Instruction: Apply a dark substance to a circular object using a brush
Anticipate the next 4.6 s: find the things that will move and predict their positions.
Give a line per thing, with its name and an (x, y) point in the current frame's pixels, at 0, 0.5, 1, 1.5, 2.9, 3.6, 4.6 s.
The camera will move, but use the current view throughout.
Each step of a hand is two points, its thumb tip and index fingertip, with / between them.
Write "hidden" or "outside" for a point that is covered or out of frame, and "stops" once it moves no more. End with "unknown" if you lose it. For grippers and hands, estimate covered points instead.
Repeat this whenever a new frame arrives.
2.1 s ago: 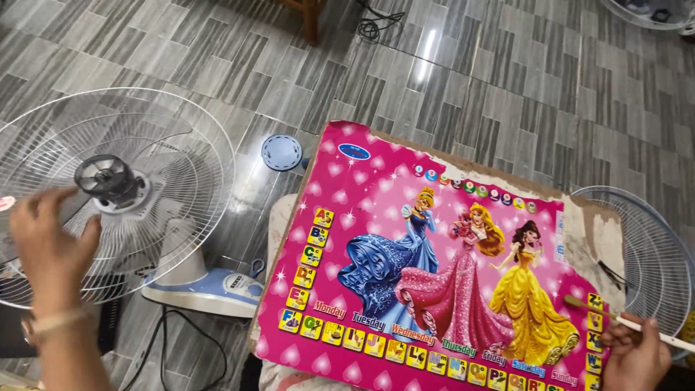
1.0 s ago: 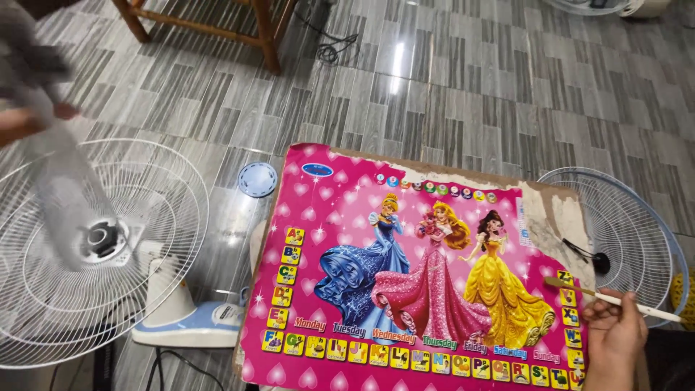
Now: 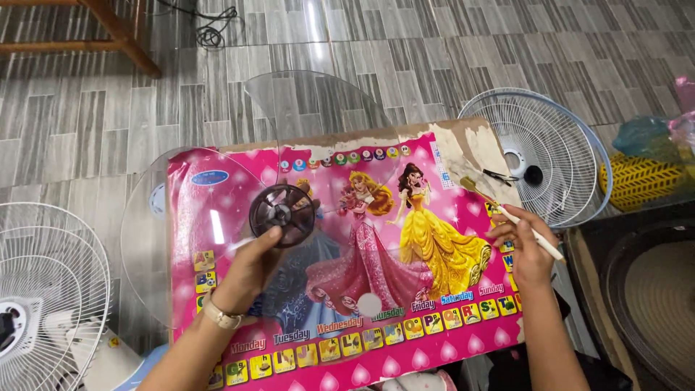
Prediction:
translucent fan blade with dark hub: (282, 215) (308, 228) (312, 226) (307, 228) (315, 298) (342, 279) (345, 269)
white and gold toothbrush: (510, 217) (448, 225) (421, 219) (441, 211) (481, 365) (456, 256) (424, 272)
left hand: (273, 222)/(287, 203) (311, 241)/(298, 201) (317, 252)/(296, 194) (309, 269)/(283, 189) (330, 366)/(309, 251) (351, 329)/(345, 243) (359, 311)/(342, 239)
right hand: (522, 221)/(510, 207) (481, 219)/(463, 222) (442, 212)/(431, 213) (468, 203)/(456, 206) (508, 385)/(504, 366) (463, 250)/(457, 252) (424, 257)/(428, 275)

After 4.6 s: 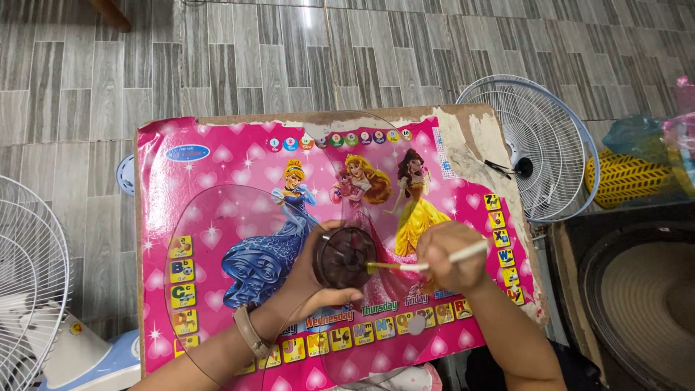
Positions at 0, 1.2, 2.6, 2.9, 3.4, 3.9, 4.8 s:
translucent fan blade with dark hub: (345, 257) (350, 260) (343, 272) (337, 299) (346, 326) (331, 324) (338, 320)
white and gold toothbrush: (428, 264) (414, 241) (500, 277) (503, 343) (405, 373) (417, 367) (432, 368)
left hand: (359, 301)/(343, 226) (363, 305)/(345, 227) (367, 312)/(327, 239) (370, 330)/(315, 277) (316, 335)/(361, 281) (307, 314)/(343, 273) (310, 304)/(345, 267)
right hand: (430, 249)/(431, 267) (415, 229)/(411, 238) (542, 285)/(530, 267) (537, 359)/(522, 341) (445, 386)/(446, 378) outside/(442, 378) outside/(450, 381)

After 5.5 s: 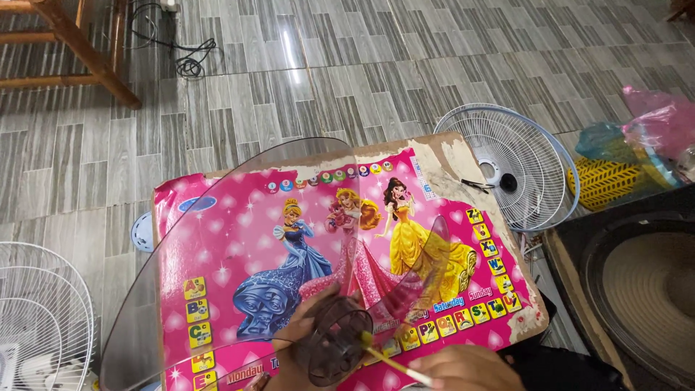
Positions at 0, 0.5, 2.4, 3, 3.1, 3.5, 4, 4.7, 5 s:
translucent fan blade with dark hub: (336, 340) (335, 342) (345, 315) (344, 322) (344, 320) (344, 319) (345, 326) (333, 307) (333, 310)
white and gold toothbrush: (419, 377) (419, 378) (428, 341) (438, 358) (437, 353) (429, 358) (453, 329) (465, 330) (421, 348)
left hand: (308, 325)/(337, 287) (308, 323)/(337, 287) (371, 350)/(331, 288) (373, 353)/(327, 294) (373, 353)/(326, 292) (373, 354)/(330, 289) (371, 360)/(325, 291) (359, 348)/(316, 271) (361, 348)/(314, 275)
right hand: outside/(440, 384) outside/(438, 384) (452, 360)/(448, 348) (439, 359)/(443, 358) (438, 369)/(443, 357) (431, 380)/(431, 361) (471, 291)/(460, 320) (473, 334)/(472, 330) (421, 382)/(431, 355)

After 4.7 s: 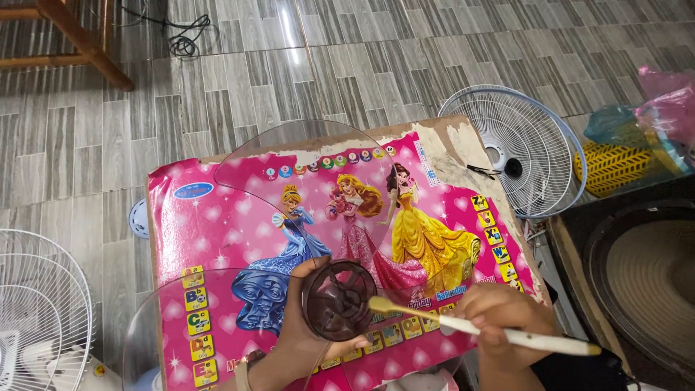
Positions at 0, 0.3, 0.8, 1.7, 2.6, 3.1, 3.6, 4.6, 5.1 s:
translucent fan blade with dark hub: (339, 301) (338, 305) (315, 317) (325, 322) (307, 301) (313, 296) (325, 300) (324, 306) (330, 322)
white and gold toothbrush: (476, 328) (430, 346) (430, 369) (430, 368) (510, 369) (460, 326) (454, 328) (489, 343) (447, 357)
left hand: (365, 342)/(321, 263) (368, 343)/(319, 268) (344, 339)/(293, 308) (303, 328)/(346, 282) (346, 341)/(283, 263) (351, 337)/(288, 259) (359, 338)/(301, 268) (363, 335)/(301, 274) (363, 355)/(309, 288)
right hand: (485, 333)/(483, 327) (430, 381)/(441, 353) (436, 362)/(433, 368) (449, 389)/(450, 380) (544, 381)/(550, 373) (449, 335)/(453, 316) (429, 325)/(432, 314) (518, 367)/(520, 345) (456, 390)/(462, 362)

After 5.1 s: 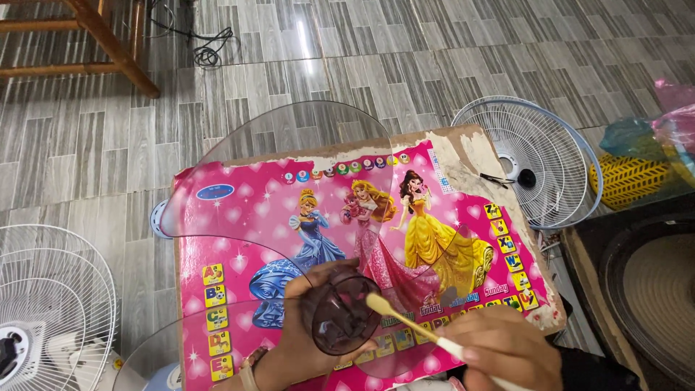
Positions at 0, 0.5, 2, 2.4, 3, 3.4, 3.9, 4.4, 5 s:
translucent fan blade with dark hub: (343, 313) (352, 316) (369, 358) (362, 351) (364, 341) (358, 336) (343, 324) (348, 319) (357, 320)
white and gold toothbrush: (456, 350) (447, 340) hidden (413, 384) (429, 385) (569, 364) (457, 382) (467, 368) (486, 286)
left hand: (374, 347)/(324, 279) (376, 359)/(339, 280) (354, 364)/(366, 330) (339, 350)/(365, 311) (384, 376)/(353, 311) (366, 357)/(344, 306) (347, 337)/(340, 284) (361, 329)/(340, 276) (385, 366)/(338, 285)
right hand: (464, 382)/(471, 355) (440, 379)/(450, 344) unknown

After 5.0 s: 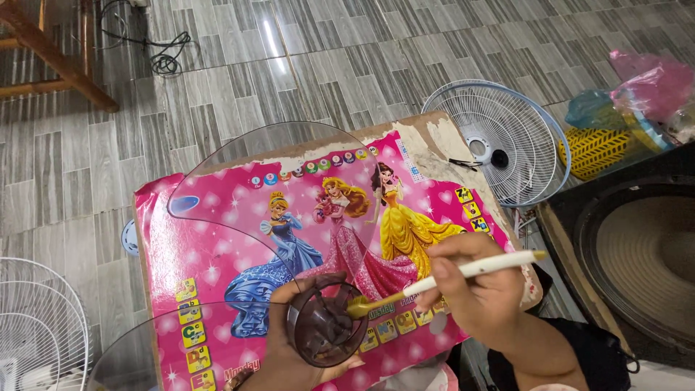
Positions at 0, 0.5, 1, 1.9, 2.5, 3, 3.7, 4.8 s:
translucent fan blade with dark hub: (327, 323) (315, 318) (326, 323) (313, 328) (325, 346) (304, 338) (305, 316) (326, 329)
white and gold toothbrush: (445, 277) (415, 252) (416, 271) (440, 321) (410, 340) (495, 369) (468, 317) (417, 276)
left hand: (359, 366)/(305, 289) (340, 371)/(305, 274) (345, 371)/(324, 277) (336, 377)/(306, 287) (352, 378)/(314, 303) (335, 370)/(292, 295) (334, 364)/(288, 276) (354, 362)/(310, 294)
right hand: (437, 270)/(435, 252) (400, 271)/(406, 257) (400, 275)/(413, 276) (414, 317)/(427, 319) (427, 369)/(418, 357) (530, 370)/(517, 350) (483, 348)/(472, 319) (409, 274)/(421, 282)

